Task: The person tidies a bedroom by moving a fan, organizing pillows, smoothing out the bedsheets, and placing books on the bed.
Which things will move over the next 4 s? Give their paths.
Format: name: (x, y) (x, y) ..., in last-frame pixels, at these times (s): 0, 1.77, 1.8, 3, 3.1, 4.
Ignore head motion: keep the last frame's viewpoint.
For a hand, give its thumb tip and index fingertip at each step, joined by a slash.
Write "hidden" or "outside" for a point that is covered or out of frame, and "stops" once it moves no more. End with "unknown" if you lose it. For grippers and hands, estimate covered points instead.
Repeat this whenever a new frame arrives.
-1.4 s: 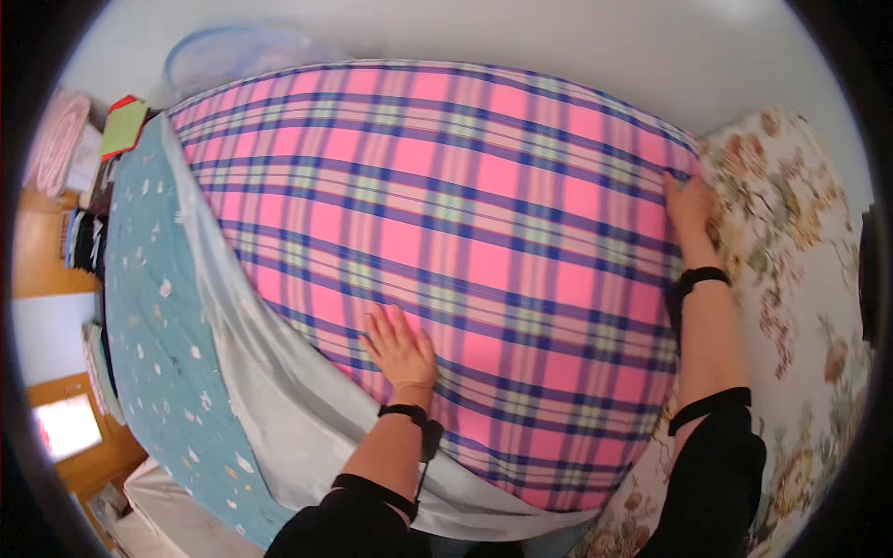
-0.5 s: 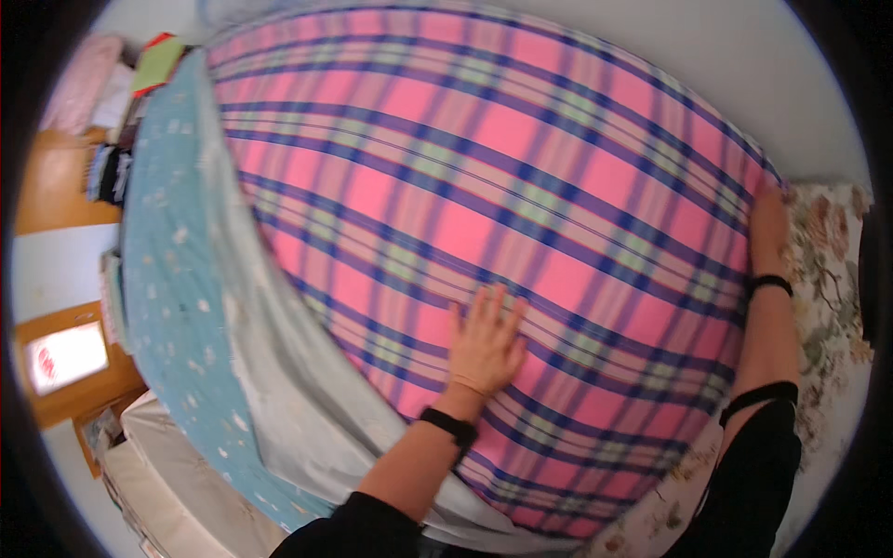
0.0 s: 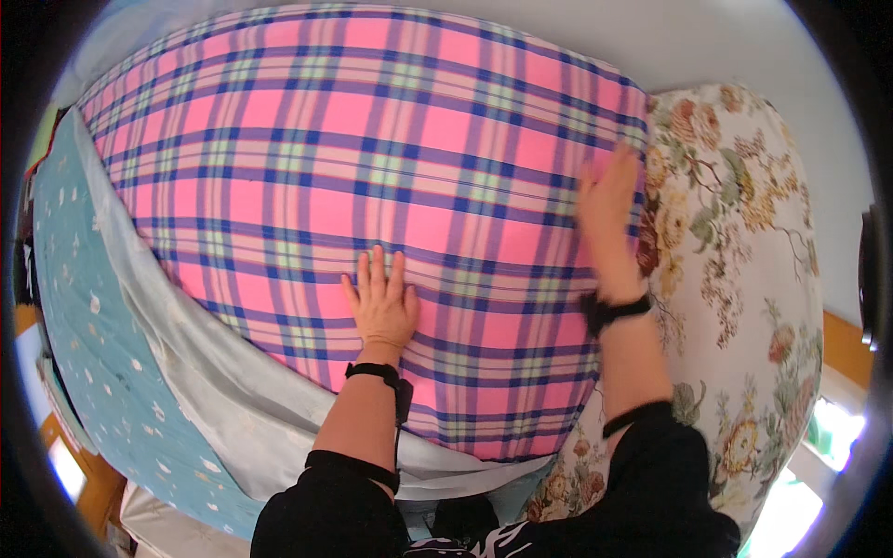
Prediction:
teal animal-print bedsheet: (133, 356) (133, 356) (133, 356) (133, 356) (133, 356) (203, 392)
left hand: (402, 287)/(392, 253) (473, 323)/(471, 293) (470, 325)/(467, 294) (368, 390)/(341, 370) (285, 437)/(258, 433) (345, 350)/(312, 320)
right hand: (582, 163)/(618, 141) (625, 111)/(646, 118) (621, 110)/(639, 118) (580, 377)/(608, 360) (556, 384)/(585, 362) (675, 193)/(679, 172)

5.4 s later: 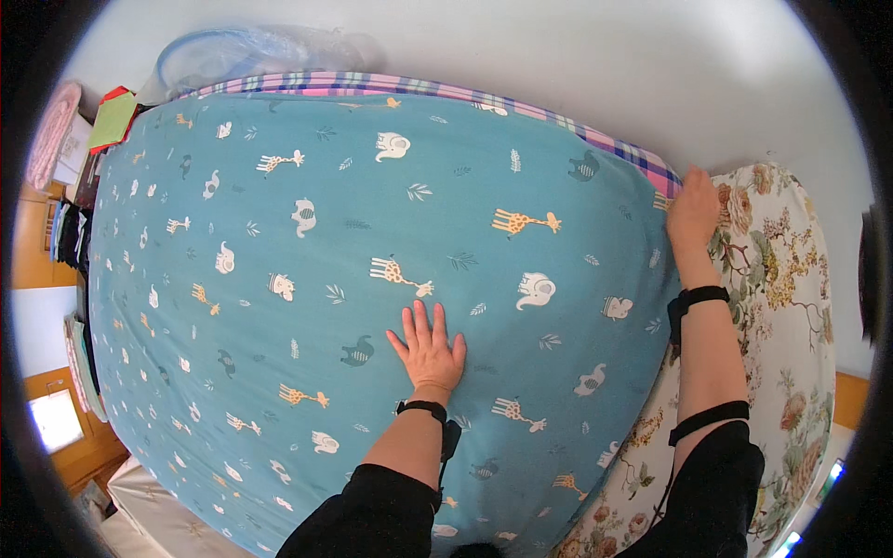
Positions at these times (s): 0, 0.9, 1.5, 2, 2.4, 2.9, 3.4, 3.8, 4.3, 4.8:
teal animal-print bedsheet: (328, 307) (341, 303) (380, 306) (381, 293) (372, 297) (421, 275) (466, 272) (478, 269) (452, 253) (456, 258)
left hand: (453, 337)/(430, 306) (460, 340)/(441, 307) (462, 335)/(443, 302) (449, 338)/(430, 305) (449, 339)/(432, 307) (494, 233)/(490, 205) (593, 108)/(586, 104) (542, 131)/(551, 106) (497, 131)/(497, 102) (509, 129)/(514, 99)
right hand: (684, 189)/(693, 166) (662, 167)/(670, 162) (693, 233)/(694, 235) (721, 194)/(725, 204) (682, 195)/(690, 203) (668, 205)/(681, 195) (668, 204)/(682, 197) (668, 206)/(683, 200) (676, 191)/(690, 193) (698, 171)/(705, 179)

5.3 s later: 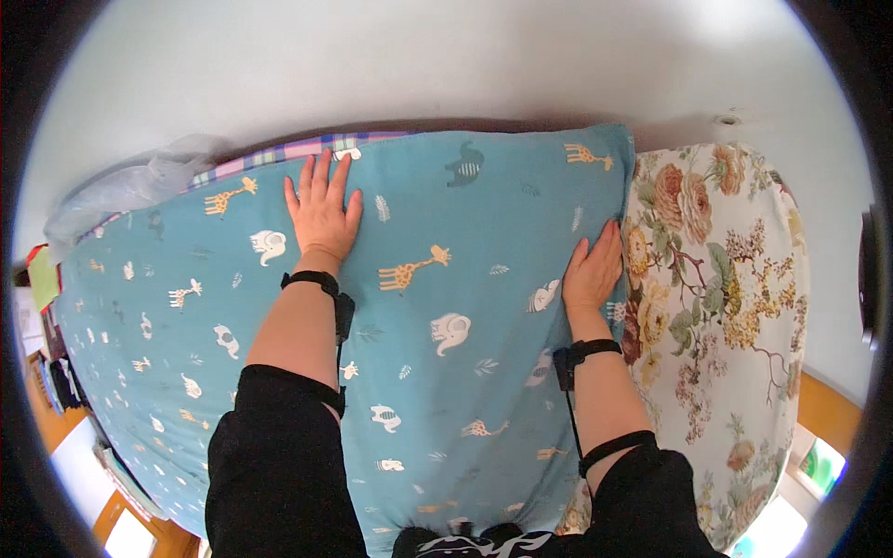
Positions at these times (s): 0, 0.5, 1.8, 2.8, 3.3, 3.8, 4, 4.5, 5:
teal animal-print bedsheet: (363, 342) (343, 372) (329, 354) (353, 352) (368, 364) (304, 416) (304, 416) (310, 366) (304, 361)
left hand: (353, 190)/(345, 151) (338, 148)/(333, 140) (230, 139)/(228, 138) (373, 127)/(361, 127) (426, 125)/(425, 114) (312, 343)/(280, 328) (314, 340)/(284, 324) (306, 344)/(279, 327) (313, 344)/(285, 326)
right hand: (581, 241)/(608, 221) (579, 239)/(605, 220) (587, 239)/(607, 223) (581, 237)/(606, 220) (575, 235)/(600, 217) (587, 231)/(609, 215) (540, 250)/(562, 229) (563, 178)/(580, 160) (597, 167)/(610, 153)

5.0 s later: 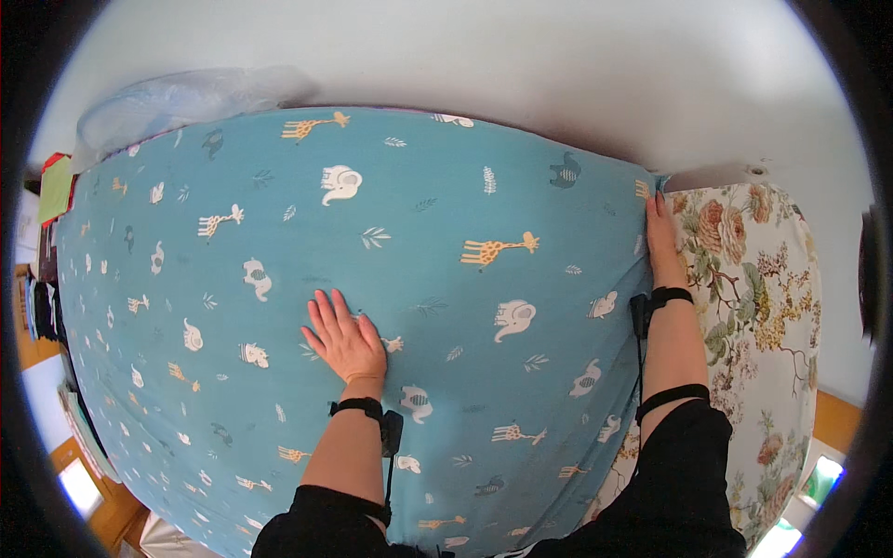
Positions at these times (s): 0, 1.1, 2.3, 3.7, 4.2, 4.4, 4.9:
teal animal-print bedsheet: (328, 342) (349, 356) (335, 354) (379, 398) (382, 422) (382, 418) (409, 431)
left hand: (356, 317)/(329, 290) (352, 312)/(326, 288) (351, 315)/(323, 291) (425, 419)/(414, 397) (427, 418)/(414, 397) (437, 415)/(425, 394) (438, 415)/(429, 396)
right hand: (646, 196)/(656, 188) (629, 334)/(639, 322) (628, 300)/(642, 289) (592, 438)/(598, 429) (593, 437)/(608, 423) (601, 432)/(605, 423) (508, 500)/(526, 481)

